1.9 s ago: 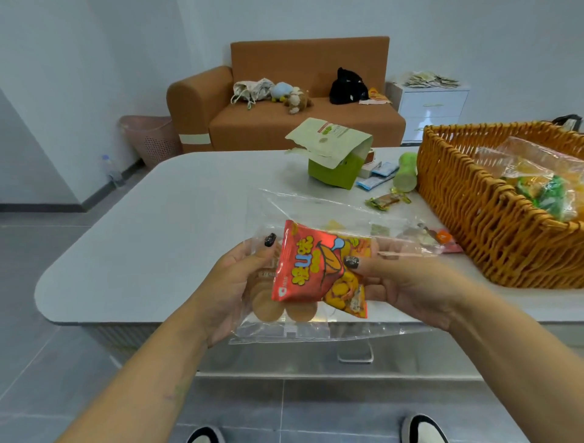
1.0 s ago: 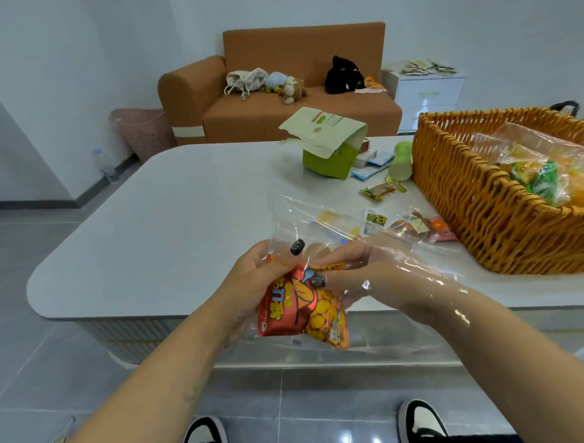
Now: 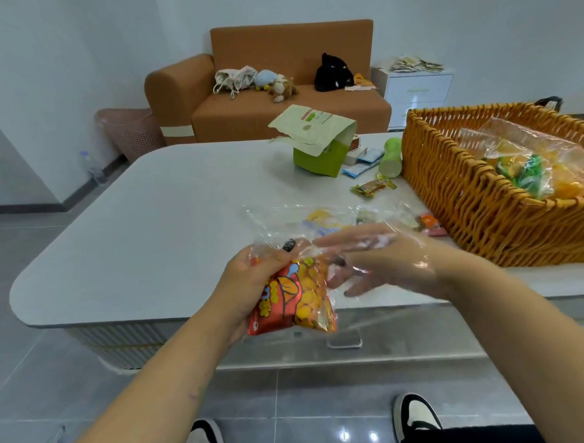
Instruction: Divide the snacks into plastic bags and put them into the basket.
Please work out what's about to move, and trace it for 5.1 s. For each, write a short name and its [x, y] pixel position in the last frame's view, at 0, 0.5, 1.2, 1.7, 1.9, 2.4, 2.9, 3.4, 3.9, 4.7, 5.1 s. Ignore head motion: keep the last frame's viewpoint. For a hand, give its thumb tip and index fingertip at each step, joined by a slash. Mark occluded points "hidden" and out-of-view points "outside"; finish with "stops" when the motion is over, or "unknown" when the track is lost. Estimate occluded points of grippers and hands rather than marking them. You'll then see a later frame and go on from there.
clear plastic bag: [324, 256] [287, 238] [278, 235] [311, 244] [313, 246] [327, 259] [287, 252] [279, 253] [306, 262] [336, 282] [345, 301]
red and orange snack packet: [294, 295] [261, 273] [262, 276] [303, 280] [317, 285] [335, 297] [289, 292] [266, 300] [283, 306] [301, 321] [318, 335]
red and orange snack packet: hidden [362, 254] [397, 240] [390, 291] [392, 280] [392, 275] [421, 218] [408, 211] [346, 242] [330, 246] [313, 254]
left hand: [296, 252]/[291, 256] [253, 229]/[250, 235] [250, 234]/[248, 234] [276, 237]/[270, 235] [284, 238]/[278, 237] [293, 250]/[287, 249] [254, 243]/[249, 241] [243, 245]/[238, 241] [272, 241]/[262, 246] [288, 248]/[288, 265] [315, 258]/[305, 250]
right hand: [342, 265]/[317, 250] [347, 247]/[378, 256] [397, 265]/[414, 230] [398, 312]/[378, 279] [399, 288]/[386, 288] [404, 263]/[409, 261] [409, 209]/[413, 189] [399, 205]/[401, 178] [349, 243]/[333, 231] [332, 244]/[330, 239] [324, 264]/[313, 258]

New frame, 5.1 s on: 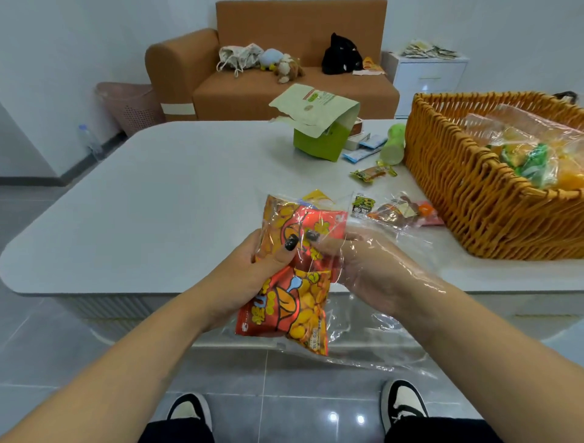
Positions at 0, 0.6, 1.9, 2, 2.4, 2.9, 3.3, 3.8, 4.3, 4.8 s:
clear plastic bag: [333, 283] [332, 268] [248, 239] [246, 242] [261, 230] [294, 231] [294, 231] [264, 240] [251, 241] [244, 236]
red and orange snack packet: [287, 306] [281, 287] [215, 265] [218, 263] [226, 241] [215, 219] stops
red and orange snack packet: [301, 233] [292, 218] [191, 220] [196, 227] [236, 200] [247, 201] [255, 202] stops
clear-wrapped brown snack: [400, 212] [400, 212] [400, 212] [400, 212] [400, 212] [397, 214] [403, 207] [363, 237] [286, 300] [251, 259]
pink snack packet: hidden hidden [326, 242] [339, 238] [351, 246] [387, 264] stops
left hand: [302, 237]/[295, 230] [278, 232]/[280, 230] [210, 221]/[209, 234] [213, 225]/[212, 240] [242, 208]/[228, 222] [296, 186]/[267, 159] [295, 290]/[294, 283] [232, 308]/[238, 300] [236, 277]/[234, 252] [224, 282]/[232, 252]
right hand: [312, 245]/[303, 239] [315, 239]/[304, 233] [330, 251]/[347, 212] [345, 248]/[363, 220] [350, 236]/[367, 225] [395, 211]/[430, 221] [404, 213]/[413, 210] [379, 242]/[376, 238] [309, 307]/[306, 298] [255, 278]/[253, 269]

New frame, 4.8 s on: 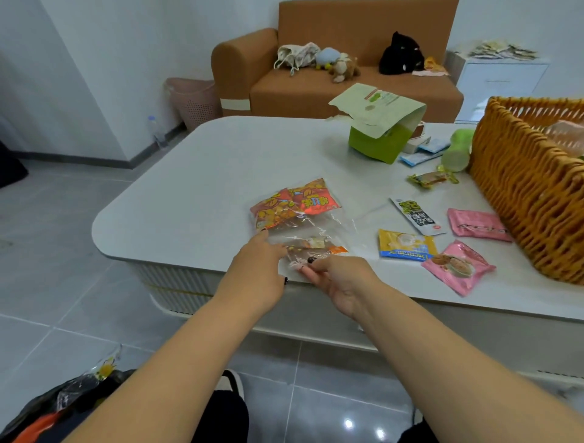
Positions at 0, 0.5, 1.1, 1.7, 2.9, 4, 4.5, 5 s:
clear-wrapped brown snack: [310, 250] [300, 241] [295, 233] stops
pink snack packet: [458, 267] [458, 267] [458, 267] [437, 260] [367, 244] [312, 246] [315, 297] [273, 265]
pink snack packet: [479, 225] [479, 225] [479, 225] [479, 225] [471, 233] [351, 247] [347, 281] [299, 256]
left hand: [281, 269]/[289, 242] [275, 270]/[281, 255] [280, 260]/[288, 242] [381, 254]/[378, 237] [352, 245]/[347, 241] [325, 264]/[327, 261] [275, 264]/[278, 241] [271, 240]/[274, 243]
right hand: [308, 270]/[306, 261] [297, 263]/[297, 265] [399, 240]/[396, 253] [418, 256]/[431, 237] [459, 244]/[476, 231] [345, 241]/[335, 227] [340, 274]/[328, 267] [298, 254]/[296, 248]

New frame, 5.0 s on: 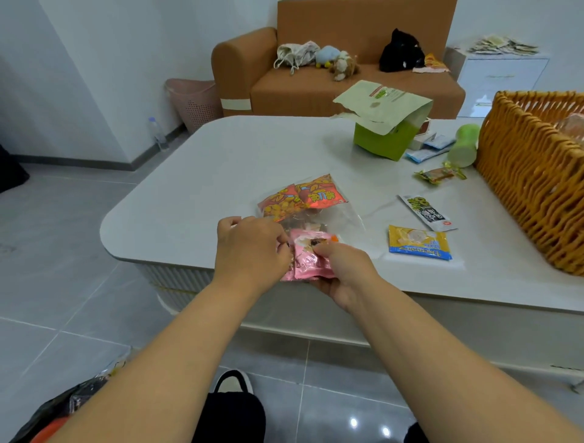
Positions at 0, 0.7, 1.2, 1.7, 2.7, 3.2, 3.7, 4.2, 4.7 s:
pink snack packet: [287, 263] [286, 255] [280, 244] [287, 244] [306, 241] stops
pink snack packet: [312, 254] [308, 244] [309, 231] [325, 239] [332, 236] stops
yellow and blue snack packet: [419, 242] [419, 242] [419, 242] [419, 242] [419, 242] [409, 244] [430, 234] [354, 261] [339, 230]
left hand: [284, 238]/[286, 241] [285, 244]/[286, 249] [290, 261]/[273, 223] [294, 266]/[290, 229] [297, 258]/[292, 236] [321, 251]/[326, 222] [312, 242]/[319, 233] [310, 227]/[314, 232] [318, 229]/[320, 237]
right hand: [310, 252]/[308, 246] [309, 253]/[303, 240] [305, 250]/[298, 247] [331, 250]/[320, 255] [335, 263]/[332, 269] [411, 242]/[419, 227] [434, 236]/[430, 224] [365, 276]/[357, 263] [341, 254]/[342, 245]

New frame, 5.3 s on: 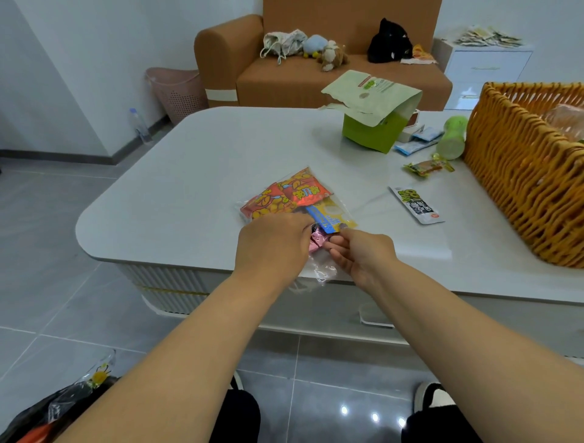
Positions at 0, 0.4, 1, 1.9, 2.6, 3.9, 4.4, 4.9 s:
clear plastic bag: [299, 217] [303, 216] [301, 222] [300, 220] [297, 221] [300, 223] [313, 219] [313, 219]
white, green and black sachet: [416, 206] [416, 206] [416, 204] [334, 251] [320, 236] [297, 222] [314, 214] [314, 214]
left hand: [303, 221]/[307, 228] [310, 236]/[314, 224] [294, 243]/[298, 222] [289, 236]/[295, 234] [273, 232]/[286, 226] [286, 227]/[282, 199] [316, 238]/[277, 200] [331, 242]/[299, 192]
right hand: [337, 230]/[333, 237] [342, 226]/[340, 235] [412, 216]/[434, 205] [375, 243]/[373, 243] [353, 250]/[359, 259] [309, 246]/[316, 240] [400, 208]/[390, 202] [390, 186]/[401, 182]

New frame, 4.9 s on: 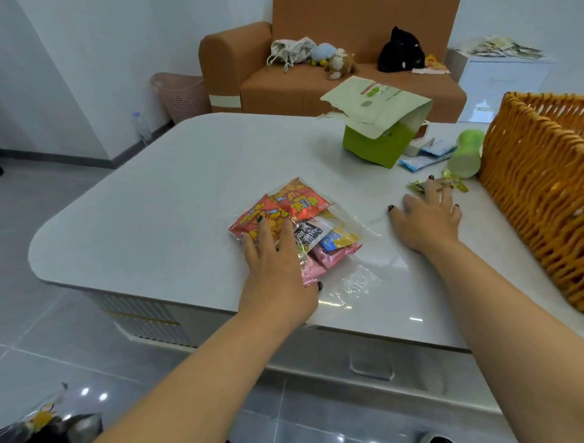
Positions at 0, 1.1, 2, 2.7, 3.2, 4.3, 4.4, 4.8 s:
clear plastic bag: [306, 239] [306, 239] [306, 239] [300, 236] [297, 240] [291, 246] stops
green-edged brown snack packet: [436, 185] [420, 175] [409, 311] [335, 304] [317, 258] [296, 245] [290, 246] [290, 246]
left hand: [317, 274]/[282, 212] [311, 271]/[283, 212] [288, 281]/[287, 235] [293, 257]/[288, 236] [280, 266]/[282, 246] [273, 306]/[283, 245] [285, 310]/[293, 250] [250, 298]/[282, 282]
right hand: [392, 207]/[405, 202] [394, 196]/[401, 195] [400, 349]/[423, 275] [338, 299]/[335, 289] [311, 275]/[311, 264] [330, 257]/[315, 268] [378, 225]/[355, 232] [348, 300]/[338, 242]

